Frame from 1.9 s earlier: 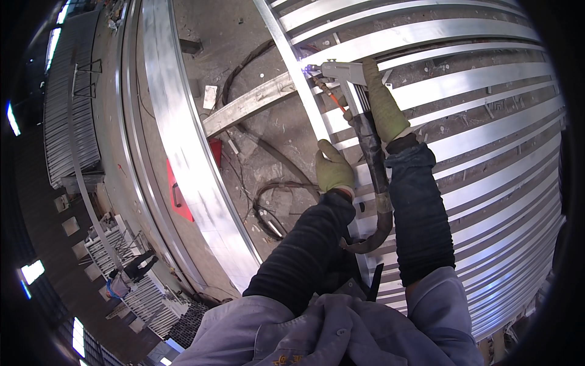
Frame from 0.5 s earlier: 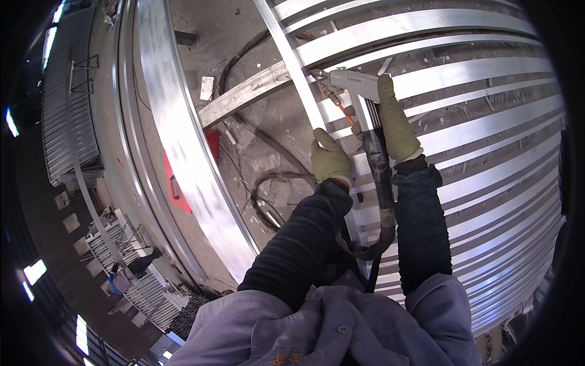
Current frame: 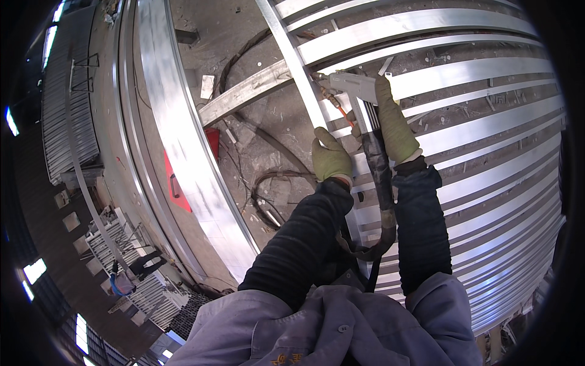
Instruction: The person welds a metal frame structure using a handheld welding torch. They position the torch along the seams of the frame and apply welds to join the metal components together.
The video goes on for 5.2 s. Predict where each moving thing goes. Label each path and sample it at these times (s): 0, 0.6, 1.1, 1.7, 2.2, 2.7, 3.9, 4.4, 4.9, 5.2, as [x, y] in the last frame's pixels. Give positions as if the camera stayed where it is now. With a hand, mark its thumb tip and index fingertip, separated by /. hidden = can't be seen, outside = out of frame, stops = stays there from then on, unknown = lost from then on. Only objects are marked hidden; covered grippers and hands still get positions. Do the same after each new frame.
handheld welding torch: [359, 97] [360, 101] [370, 116] [375, 131] [374, 133] [375, 138] [386, 163] [381, 167] stops
thick sleeved welding cable: [355, 251] [355, 254] [354, 257] [357, 264] [358, 267] [359, 269] [358, 271] [355, 272] stops
left hand: [320, 127]/[319, 137] [319, 127]/[317, 138] [318, 125]/[317, 137] [317, 123]/[320, 136] [316, 123]/[318, 134] [316, 122]/[318, 133] [311, 120]/[319, 128] [306, 121]/[318, 130] [315, 123]/[319, 129] [317, 121]/[316, 127]
right hand: [383, 78]/[354, 102] [383, 84]/[354, 103] [395, 99]/[361, 116] [404, 116]/[365, 134] [402, 119]/[364, 137] [400, 126]/[366, 144] [417, 157]/[380, 155] [409, 158]/[376, 158] stops

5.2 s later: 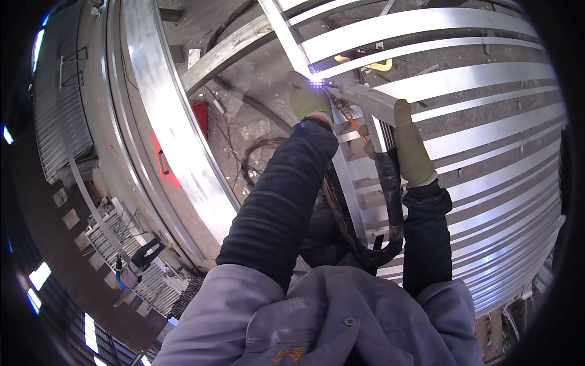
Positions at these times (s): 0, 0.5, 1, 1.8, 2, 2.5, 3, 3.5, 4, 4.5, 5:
handheld welding torch: [374, 112] [383, 130] [379, 137] [379, 136] [381, 137] [379, 137] [378, 144] [377, 144] [380, 149] [473, 245] [490, 359]
thick sleeved welding cable: [351, 240] [352, 240] [351, 244] [337, 228] [333, 227] [331, 232] [327, 234] [325, 238] [322, 238] [310, 260] [294, 276]
left hand: [305, 73]/[305, 81] [291, 72]/[300, 80] [319, 172]/[313, 167] [351, 238]/[346, 230] [352, 241]/[341, 237] [347, 245]/[340, 240] [346, 242]/[336, 240] [343, 245]/[333, 245] [342, 246]/[331, 246] [318, 253]/[312, 253] [301, 283]/[299, 272]
right hand: [407, 97]/[369, 106] [415, 124]/[378, 129] [409, 128]/[372, 134] [412, 124]/[376, 127] [409, 127]/[375, 128] [403, 126]/[373, 140] [404, 136]/[372, 148] [399, 139]/[376, 143] [404, 144]/[375, 151] [488, 285]/[480, 231] [484, 365]/[491, 346]

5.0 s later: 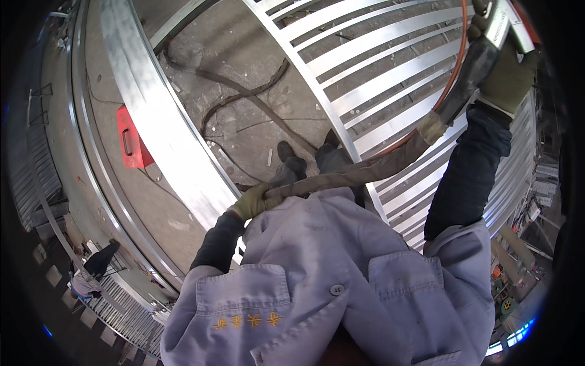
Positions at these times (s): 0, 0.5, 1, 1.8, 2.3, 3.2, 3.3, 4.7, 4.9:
handheld welding torch: [501, 22] [350, 26] hidden hidden hidden [318, 31] [318, 31] [321, 34] [322, 35]
thick sleeved welding cable: [270, 195] [282, 209] stops
left hand: [280, 196]/[275, 193] [304, 205]/[282, 208] [301, 207]/[281, 214] [299, 207]/[283, 213] [299, 209]/[285, 213] [302, 207]/[285, 212] [302, 208]/[285, 212] [305, 211]/[286, 214] [305, 211]/[286, 214]
right hand: [513, 41]/[482, 14] [374, 10]/[347, 25] unknown

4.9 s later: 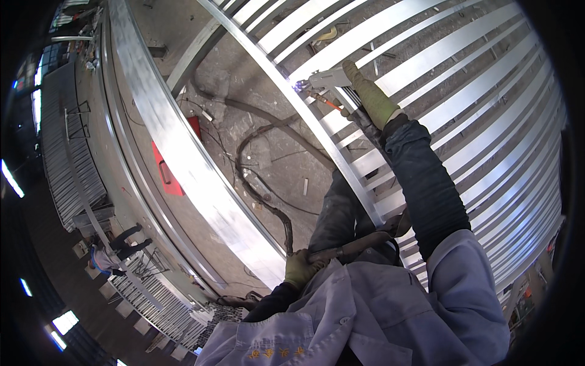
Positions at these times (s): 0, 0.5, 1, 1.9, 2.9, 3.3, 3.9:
handheld welding torch: [336, 86] [341, 92] [350, 101] [351, 106] [367, 128] stops
right hand: [346, 61]/[341, 96] [352, 69]/[344, 100] [363, 79]/[351, 101] [363, 86]/[350, 114] [382, 111]/[365, 127] [387, 115]/[368, 132] [381, 114]/[364, 129]

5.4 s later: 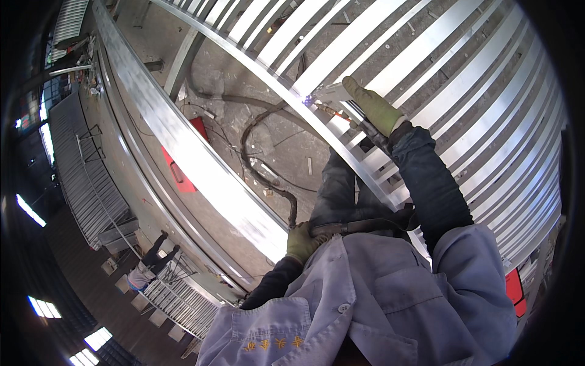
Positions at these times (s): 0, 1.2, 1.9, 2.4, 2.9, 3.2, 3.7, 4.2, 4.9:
handheld welding torch: [340, 99] [349, 109] [352, 111] [375, 116] [458, 225] [460, 254] [479, 229] [421, 164] [371, 128]
thick sleeved welding cable: [308, 231] [309, 231] [309, 231] [299, 228] [302, 223] [309, 228] [345, 241] [349, 256] [350, 265]
left hand: [329, 234]/[312, 230] [329, 233]/[314, 231] [329, 233]/[315, 230] [320, 233]/[303, 228] [313, 233]/[305, 221] [320, 239]/[309, 227] [358, 254]/[346, 238] [367, 262]/[353, 254] [367, 265]/[353, 263]
right hand: [346, 78]/[343, 102] [357, 91]/[354, 111] [359, 94]/[356, 115] [389, 106]/[373, 113] [484, 237]/[466, 198] [479, 271]/[467, 232] [497, 248]/[475, 214] [443, 159]/[417, 153] [384, 111]/[375, 129]

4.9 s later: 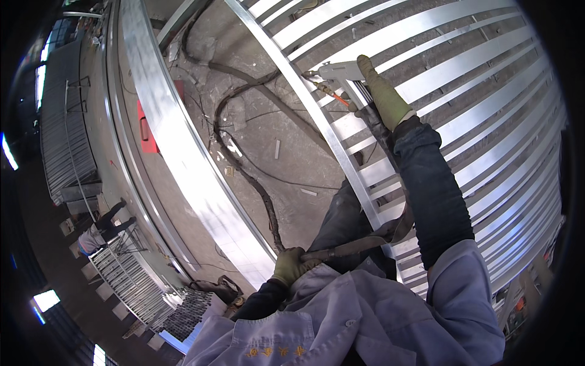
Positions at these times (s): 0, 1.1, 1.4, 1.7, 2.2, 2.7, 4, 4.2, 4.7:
handheld welding torch: [346, 80] [347, 82] [348, 85] [350, 89] [355, 94] [359, 102] [365, 113] [365, 115] [376, 129]
right hand: [362, 56]/[352, 89] [358, 60]/[349, 88] [361, 63]/[350, 90] [362, 67]/[351, 91] [366, 76]/[354, 98] [375, 82]/[359, 103] [379, 97]/[364, 116] [379, 99]/[364, 119] [395, 113]/[374, 123]

